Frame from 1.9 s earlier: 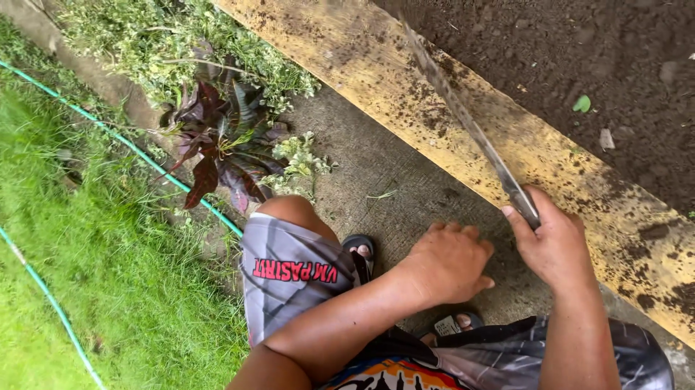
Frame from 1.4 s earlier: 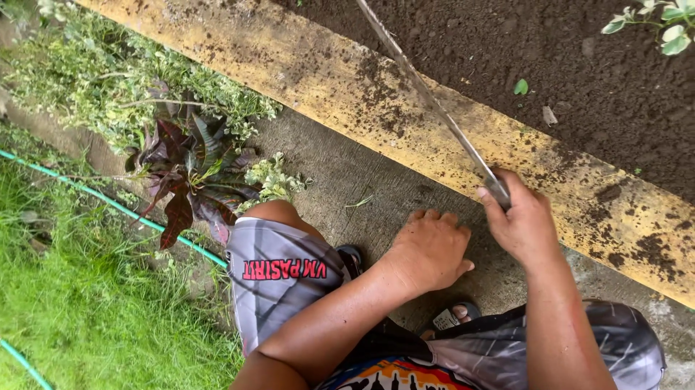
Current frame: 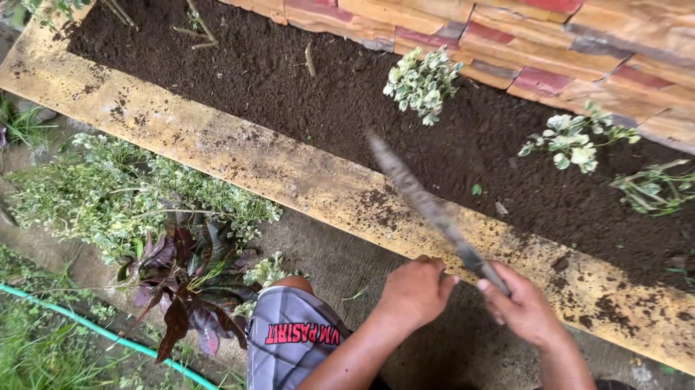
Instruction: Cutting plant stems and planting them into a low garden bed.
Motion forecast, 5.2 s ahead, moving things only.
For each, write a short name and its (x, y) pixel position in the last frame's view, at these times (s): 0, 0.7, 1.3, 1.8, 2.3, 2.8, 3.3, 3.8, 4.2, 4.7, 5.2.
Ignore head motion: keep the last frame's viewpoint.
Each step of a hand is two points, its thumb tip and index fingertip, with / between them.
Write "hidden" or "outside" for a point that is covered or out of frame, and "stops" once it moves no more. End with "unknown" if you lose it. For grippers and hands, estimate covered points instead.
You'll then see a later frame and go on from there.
machete with dark handle: (438, 214) (416, 211) (464, 211) (507, 238) (677, 342) (611, 307) (652, 283) hidden hidden hidden hidden
left hand: (458, 283)/(441, 277) (451, 239)/(425, 214) (471, 268)/(439, 232) (485, 283)/(460, 243) (514, 298)/(508, 266) (515, 310)/(508, 275) (566, 290)/(500, 221) unknown
right hand: (480, 285)/(475, 283) (468, 268)/(463, 267) (496, 273)/(498, 262) (544, 305)/(545, 299) outside (522, 339)/(543, 342) (589, 367)/(598, 355) unknown

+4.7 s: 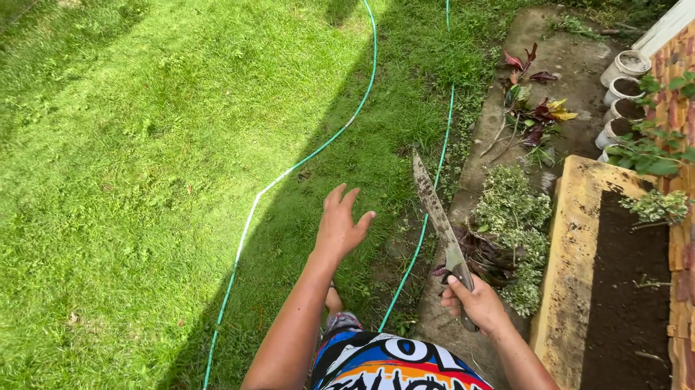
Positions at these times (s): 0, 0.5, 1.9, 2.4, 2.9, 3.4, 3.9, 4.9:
machete with dark handle: (445, 236) (379, 142) outside outside outside outside outside hidden
left hand: (373, 215)/(355, 188) (293, 107)/(284, 93) outside outside outside outside outside outside
right hand: (453, 276)/(449, 278) (379, 175)/(381, 185) outside outside outside outside outside outside

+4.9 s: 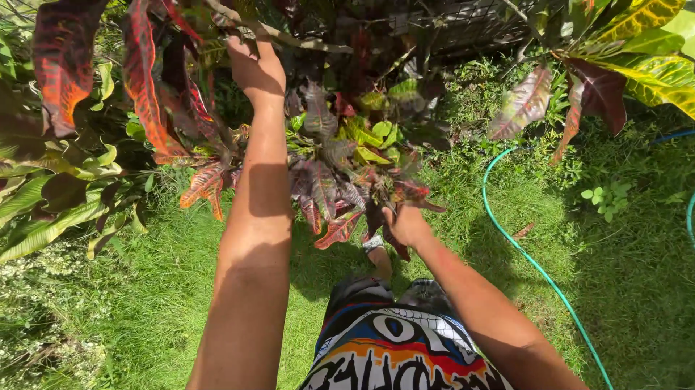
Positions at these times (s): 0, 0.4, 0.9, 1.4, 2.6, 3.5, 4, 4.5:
machete with dark handle: hidden hidden (397, 205) (437, 162) (413, 127) (533, 222) outside outside
long single-stem croton branch with red leaves: (223, 13) (205, 15) (175, 72) (172, 101) (198, 85) (404, 12) outside outside
left hand: (260, 29)/(243, 25) (243, 20)/(248, 18) (225, 66)/(231, 65) (226, 93)/(228, 86) (250, 100)/(254, 99) (464, 191)/(463, 189) outside outside
right hand: (384, 205)/(391, 203) (377, 212)/(385, 213) (412, 240)/(424, 249) (451, 244)/(452, 250) (424, 177)/(433, 177) (513, 311)/(522, 319) outside outside

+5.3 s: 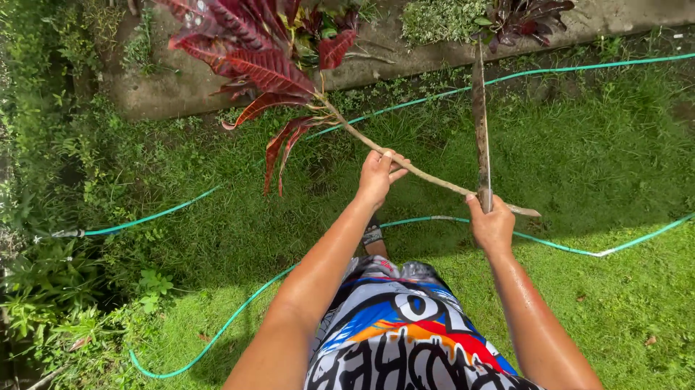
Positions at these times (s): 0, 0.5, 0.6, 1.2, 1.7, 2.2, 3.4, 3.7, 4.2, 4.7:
machete with dark handle: (482, 135) outside outside (386, 4) (221, 29) (145, 279) outside outside outside outside
long single-stem croton branch with red leaves: (337, 117) (312, 61) (305, 52) (305, 44) (305, 44) (305, 44) hidden hidden hidden hidden
left hand: (389, 144)/(397, 146) (360, 42)/(367, 45) (355, 23)/(362, 26) (347, 58)/(343, 62) (226, 106)/(210, 118) (186, 350)/(179, 365) outside outside outside outside
right hand: (469, 196)/(477, 206) (441, 60)/(446, 68) (436, 34)/(445, 40) (401, 34)/(407, 44) (276, 48)/(284, 52) (207, 253)/(212, 250) outside outside outside outside

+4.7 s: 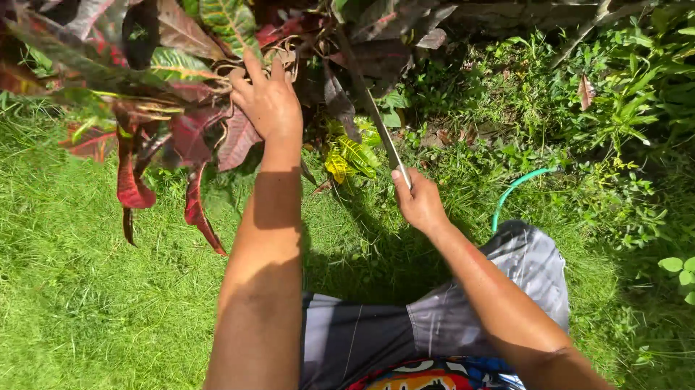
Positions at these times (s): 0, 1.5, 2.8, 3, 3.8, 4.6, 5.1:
machete with dark handle: (369, 103) (406, 103) (419, 88) (421, 86) (429, 104) (387, 132) (565, 166)
bushy multi-stem croton branch: (233, 81) (254, 103) (257, 125) (255, 125) (239, 158) (239, 187) (285, 191)
left hand: (289, 79)/(276, 57) (270, 101)/(266, 98) (271, 128)/(265, 121) (275, 113)/(256, 108) (260, 162)/(255, 162) (242, 203)/(236, 203) (264, 210)/(257, 212)
right hand: (396, 174)/(400, 186) (412, 152)/(417, 166) (564, 138)/(542, 112) (410, 126)/(415, 134) (424, 127)/(433, 136) (393, 175)/(400, 183) (559, 260)/(568, 275)

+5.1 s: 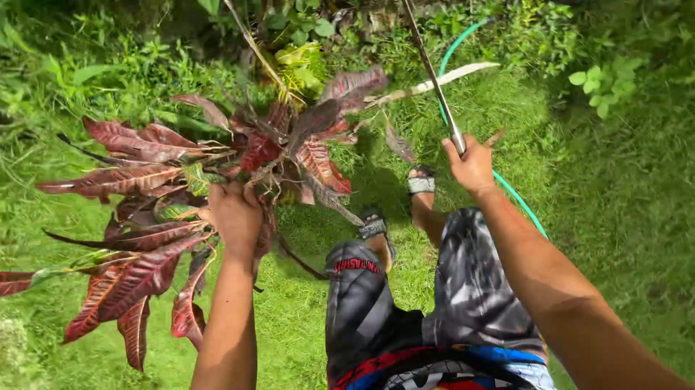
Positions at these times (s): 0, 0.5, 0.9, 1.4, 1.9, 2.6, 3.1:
machete with dark handle: (432, 74) outside outside outside outside outside outside
bushy multi-stem croton branch: (255, 168) (510, 175) outside outside outside outside outside
left hand: (248, 188)/(245, 191) (539, 213)/(529, 207) outside outside outside outside outside
right hand: (445, 140)/(456, 147) outside outside outside outside outside outside

